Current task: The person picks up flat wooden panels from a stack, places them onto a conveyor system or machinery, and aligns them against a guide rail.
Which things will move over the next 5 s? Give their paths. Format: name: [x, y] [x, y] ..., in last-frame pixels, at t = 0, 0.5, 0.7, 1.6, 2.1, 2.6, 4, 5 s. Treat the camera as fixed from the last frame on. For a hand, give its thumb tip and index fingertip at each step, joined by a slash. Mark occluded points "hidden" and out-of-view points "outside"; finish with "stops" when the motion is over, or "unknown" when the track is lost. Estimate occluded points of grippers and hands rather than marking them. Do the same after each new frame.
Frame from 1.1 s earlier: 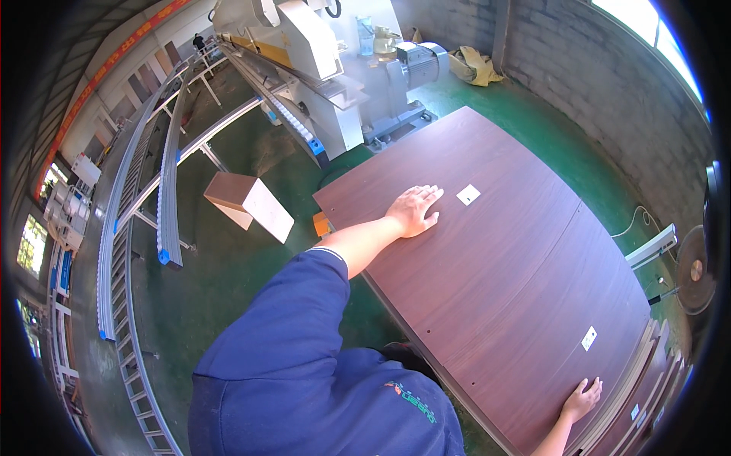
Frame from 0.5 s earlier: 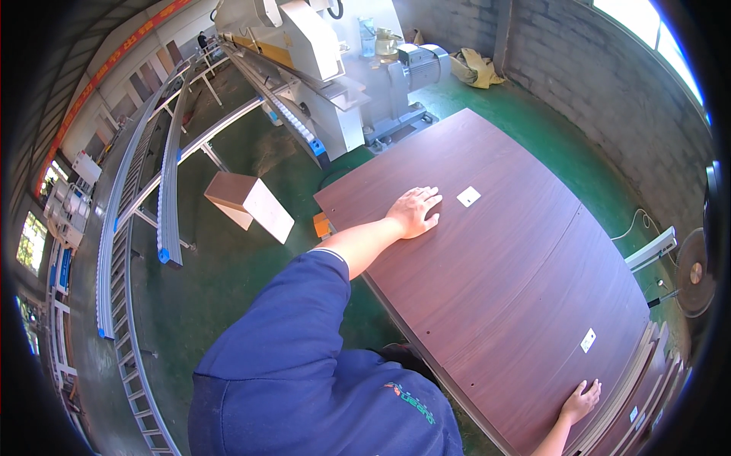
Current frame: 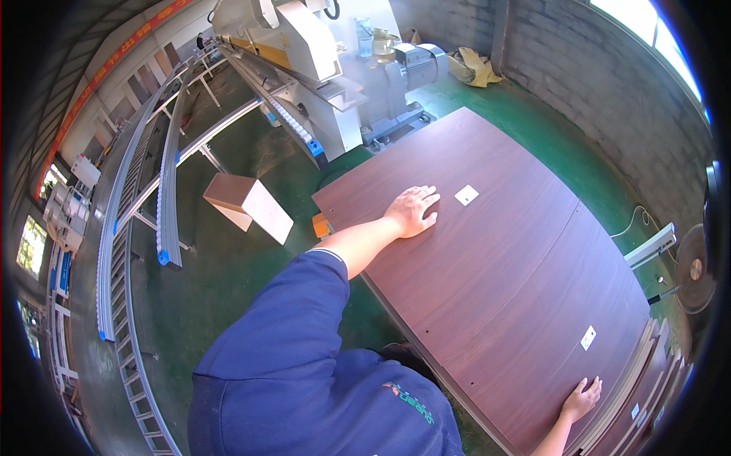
left hand: [434, 214]/[436, 195] [433, 214]/[435, 195] [433, 215]/[435, 195] [443, 216]/[443, 194] [287, 261]/[289, 255] [170, 245]/[162, 242] stops
right hand: [587, 380]/[599, 379] [587, 381]/[598, 379] [587, 381]/[598, 379] [571, 303]/[584, 293] [400, 211]/[408, 197] [408, 209]/[421, 199] [398, 209]/[410, 198] [402, 210]/[413, 199]

